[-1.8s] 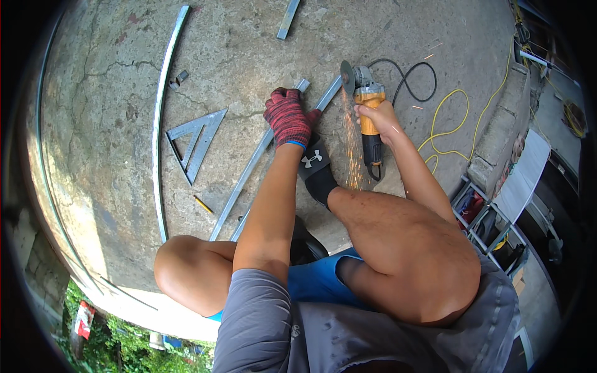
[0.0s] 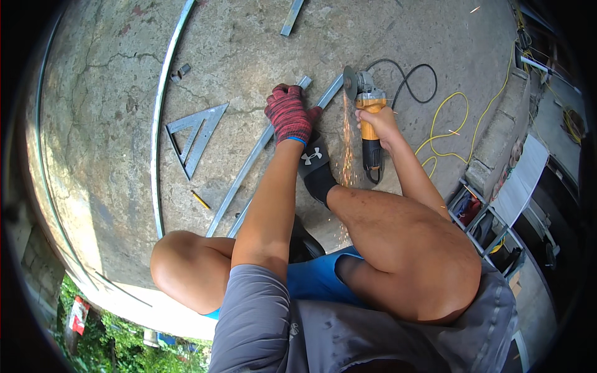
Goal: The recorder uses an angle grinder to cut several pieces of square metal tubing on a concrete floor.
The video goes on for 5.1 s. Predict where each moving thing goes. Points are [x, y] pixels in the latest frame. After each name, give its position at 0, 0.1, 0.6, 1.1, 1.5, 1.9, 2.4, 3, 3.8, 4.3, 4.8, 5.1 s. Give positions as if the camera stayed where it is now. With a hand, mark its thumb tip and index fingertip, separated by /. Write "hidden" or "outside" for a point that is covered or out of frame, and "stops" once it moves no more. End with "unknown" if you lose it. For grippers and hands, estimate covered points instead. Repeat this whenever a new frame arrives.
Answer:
orange angle grinder: [371, 119] [370, 117] [371, 116] [370, 119] [376, 120] [379, 109] [366, 97] [366, 95] stops
square metal tube: [255, 155] [255, 155] [255, 155] [255, 155] [253, 156] [253, 143] [258, 136] stops
left hand: [316, 112]/[298, 93] [316, 111]/[298, 94] [316, 112]/[297, 94] [317, 111]/[297, 93] [305, 107]/[289, 94] [295, 94]/[282, 87] [291, 104]/[283, 94] [295, 99]/[288, 90] stops
right hand: [356, 113]/[358, 112] [356, 111]/[357, 109] [355, 109]/[358, 108] [356, 114]/[358, 113] [365, 113]/[365, 112] [367, 101]/[367, 99] [353, 90]/[353, 88] [351, 88]/[353, 87] stops

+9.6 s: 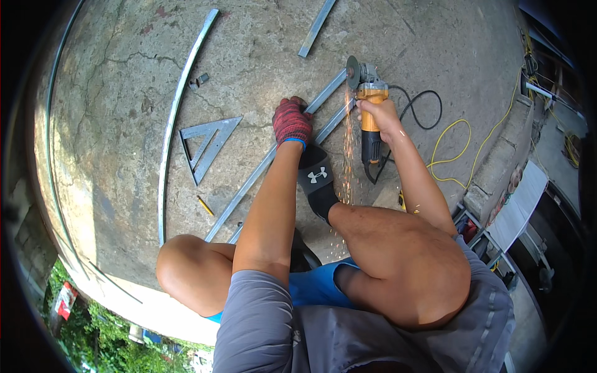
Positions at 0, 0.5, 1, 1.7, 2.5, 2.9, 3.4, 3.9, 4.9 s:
orange angle grinder: [371, 112] [371, 109] [371, 108] [371, 110] [371, 115] [389, 121] [390, 129] [400, 135] [397, 126]
square metal tube: [273, 150] [273, 151] [273, 151] [273, 152] [272, 152] [271, 153] [253, 160] [253, 166] [253, 166]
square metal tube: [291, 168] [291, 168] [291, 168] [291, 168] [291, 168] [291, 168] [291, 168] [283, 171] [277, 165]
left hand: [307, 116]/[302, 108] [307, 116]/[302, 107] [307, 115]/[303, 107] [309, 116]/[304, 107] [309, 115]/[303, 107] [308, 118]/[300, 106] [278, 124]/[275, 115] [282, 182]/[275, 171] [267, 157]/[259, 144]
right hand: [357, 103]/[359, 103] [357, 101]/[359, 100] [357, 101]/[359, 100] [357, 103]/[359, 102] [358, 107]/[359, 106] [379, 111]/[377, 108] [381, 121]/[380, 118] [392, 126]/[391, 123] [386, 124]/[387, 118]

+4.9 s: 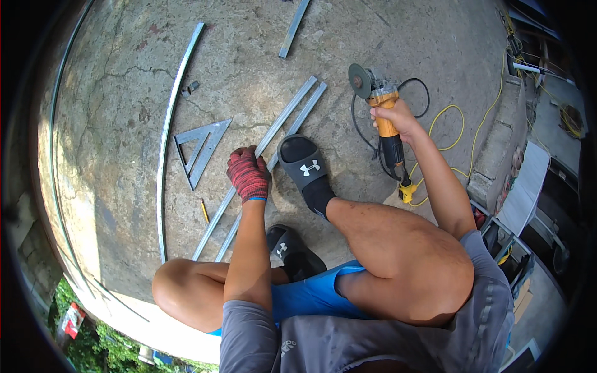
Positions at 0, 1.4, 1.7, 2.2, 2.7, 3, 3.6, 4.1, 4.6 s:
orange angle grinder: [383, 114] [382, 115] [378, 108] [375, 100] stops
square metal tube: [270, 166] [274, 169] [270, 171] [271, 179] stops
left hand: [260, 160]/[251, 147] [279, 169]/[276, 158] [279, 169]/[279, 157] [282, 171]/[280, 152] stops

